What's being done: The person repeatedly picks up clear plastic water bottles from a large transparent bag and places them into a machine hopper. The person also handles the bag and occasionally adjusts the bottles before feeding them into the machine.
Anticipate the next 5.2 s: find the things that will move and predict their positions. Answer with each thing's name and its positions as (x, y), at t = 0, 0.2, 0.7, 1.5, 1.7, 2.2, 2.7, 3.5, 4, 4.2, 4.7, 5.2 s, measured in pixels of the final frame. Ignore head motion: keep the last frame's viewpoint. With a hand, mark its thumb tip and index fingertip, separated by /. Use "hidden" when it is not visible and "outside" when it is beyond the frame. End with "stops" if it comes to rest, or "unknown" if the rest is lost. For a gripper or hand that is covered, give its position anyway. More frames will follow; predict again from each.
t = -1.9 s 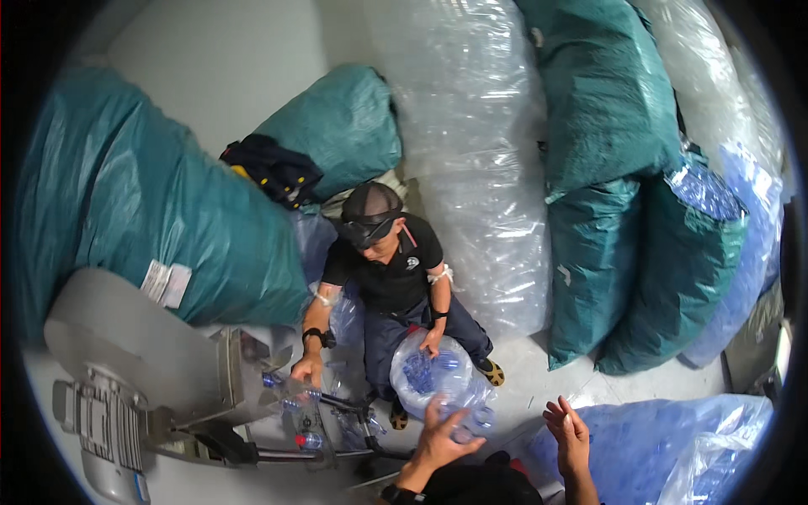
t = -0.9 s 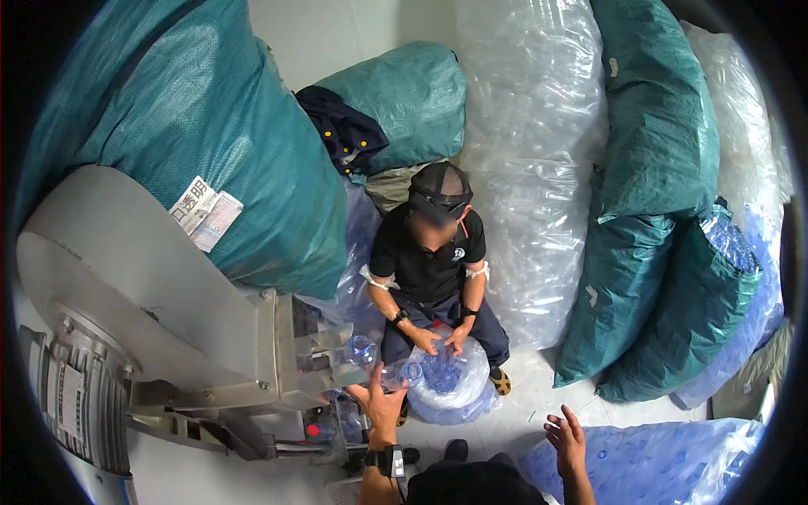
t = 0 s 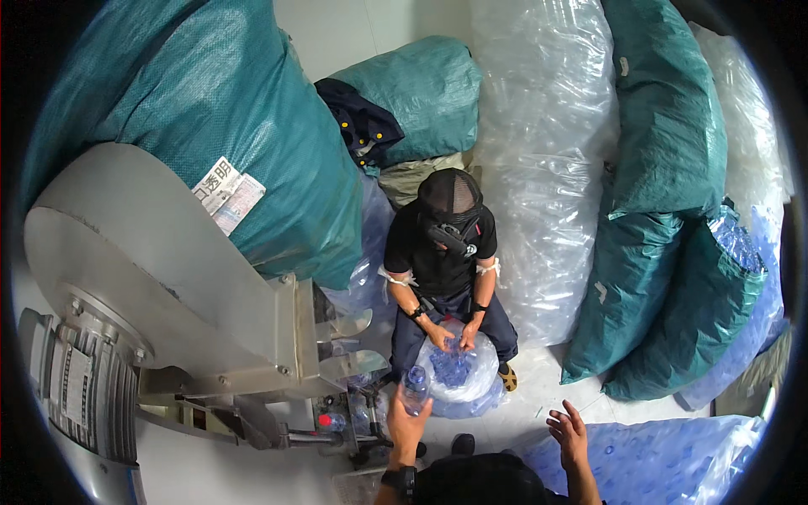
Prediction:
large transparent bag of bluish bottles: (650, 462) (650, 462) (650, 462) (650, 462) (650, 462) (650, 462) (705, 491) outside outside outside outside outside
clear plastic bottle: (414, 389) (414, 373) (354, 357) hidden hidden hidden hidden hidden hidden hidden hidden hidden
left hand: (429, 400)/(400, 384) (432, 389)/(407, 373) (381, 362)/(363, 354) (499, 423)/(495, 402) (582, 448)/(608, 416) (676, 488)/(696, 490) (700, 473)/(710, 474) (658, 482)/(671, 487) (670, 504)/outside outside unknown
right hand: (562, 418)/(564, 402) (559, 420)/(563, 404) (559, 424)/(564, 409) (598, 457)/(605, 440) outside unknown

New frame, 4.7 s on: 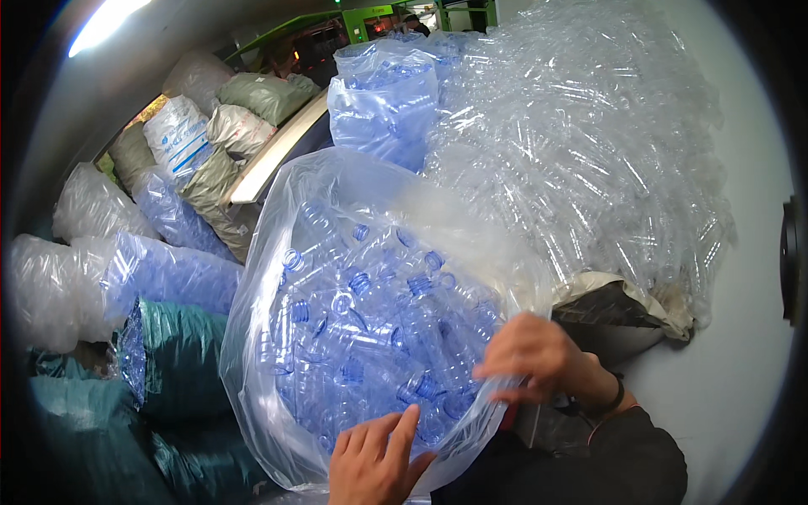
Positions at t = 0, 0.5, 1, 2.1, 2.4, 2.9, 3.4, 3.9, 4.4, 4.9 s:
clear plastic bottle: hidden hidden (478, 375) (402, 477) outside outside outside outside outside outside
clear plastic bottle: hidden (370, 472) (291, 407) outside outside outside outside outside outside hidden
left hand: (425, 460)/(410, 418) (432, 496)/(356, 457) (333, 427)/(299, 402) (415, 504)/(362, 477) outside outside outside outside outside outside
right hand: (490, 397)/(479, 363) (490, 449)/(456, 430) (489, 444)/(443, 393) outside/(347, 469) outside (384, 501)/outside outside outside outside outside

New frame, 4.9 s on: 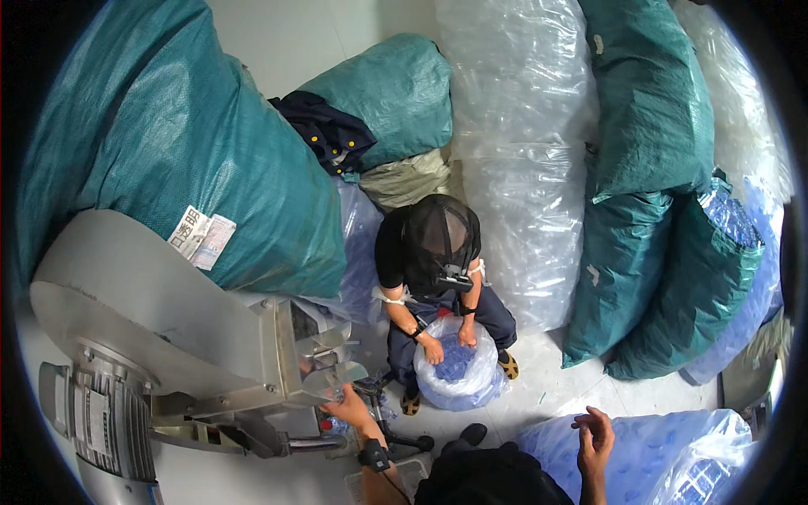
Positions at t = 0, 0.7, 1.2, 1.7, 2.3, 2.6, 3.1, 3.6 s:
large transparent bag of bluish bottles: (650, 460) (650, 460) (650, 460) (680, 484) (664, 464) stops
left hand: (344, 379)/(322, 383) (552, 404)/(554, 370) (684, 495)/(699, 496) (743, 423)/(749, 411) unknown
right hand: (583, 427)/(588, 411) (599, 476)/(600, 459) unknown

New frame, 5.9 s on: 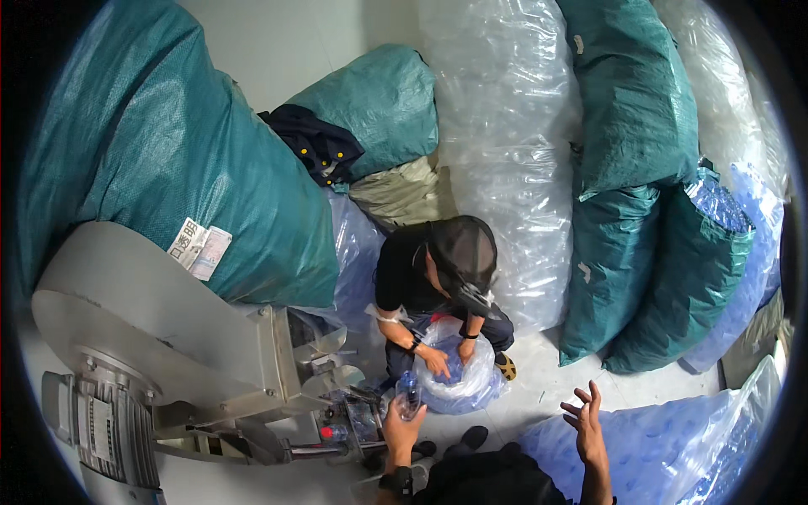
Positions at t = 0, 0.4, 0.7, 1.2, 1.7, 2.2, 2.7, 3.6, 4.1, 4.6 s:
clear plastic bottle: (408, 395) (356, 359) (320, 386) hidden hidden hidden hidden hidden hidden hidden
clear plastic bottle: hidden hidden hidden hidden hidden hidden hidden hidden (672, 491) (643, 437)
clear plastic bottle: hidden hidden hidden hidden hidden hidden hidden hidden (628, 500) (601, 472)
left hand: (418, 405)/(391, 394) (379, 364)/(358, 358) (336, 377)/(324, 375) (444, 395)/(446, 396) (676, 451)/(693, 433) (684, 472)/(720, 457) (656, 482)/(697, 455) unknown
right hand: (588, 404)/(593, 381) (587, 407)/(592, 383) (593, 409)/(599, 386) (574, 415)/(592, 391) unknown

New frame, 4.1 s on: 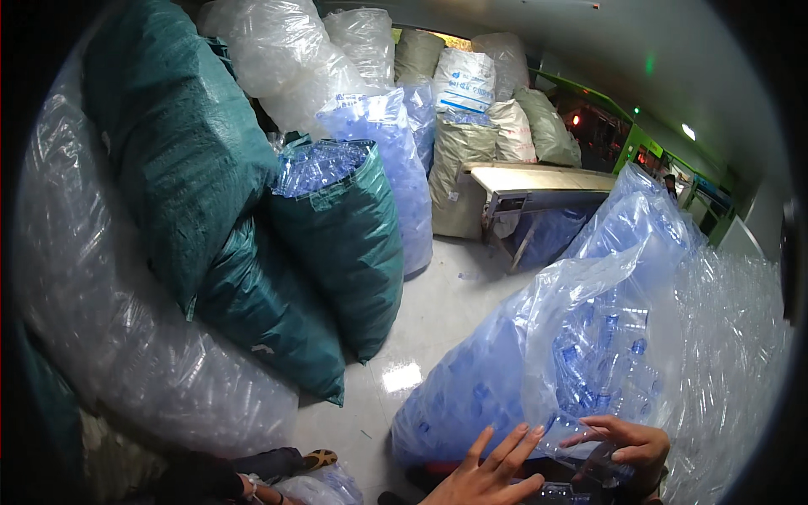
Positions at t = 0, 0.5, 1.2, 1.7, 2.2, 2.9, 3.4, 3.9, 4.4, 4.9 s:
clear plastic bottle: (576, 442) (487, 468) outside outside outside hidden hidden hidden hidden hidden
clear plastic bottle: (553, 494) outside outside outside outside outside hidden hidden hidden hidden
left hand: outside/(539, 477) outside/(474, 490) outside outside outside outside unknown
right hand: (615, 451)/(582, 422) (587, 452)/(534, 435) outside/(428, 484) outside/(397, 486) (433, 502)/(392, 476) outside/(384, 482) (435, 500)/(395, 474) (436, 504)/(395, 480) outside (608, 446)/(607, 421)

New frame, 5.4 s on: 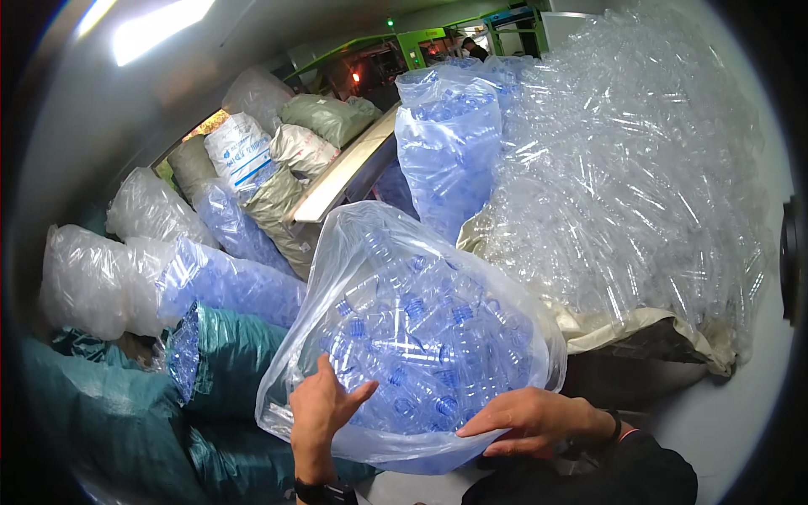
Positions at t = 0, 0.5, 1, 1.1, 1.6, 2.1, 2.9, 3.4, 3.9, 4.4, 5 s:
clear plastic bottle: hidden (483, 375) (470, 395) (472, 406) (375, 502) outside outside outside outside hidden hidden
clear plastic bottle: hidden hidden hidden (346, 276) (345, 484) outside hidden hidden hidden hidden hidden
left hand: (367, 385)/(323, 363) (410, 383)/(439, 353) (365, 261)/(374, 241) (340, 293)/(342, 255) (390, 504)/(390, 472) outside outside unknown
right hand: (491, 453)/(461, 431) (501, 428)/(444, 399) (479, 455)/(445, 413) (490, 450)/(448, 414) outside/(366, 494) outside/(377, 502) outside stops

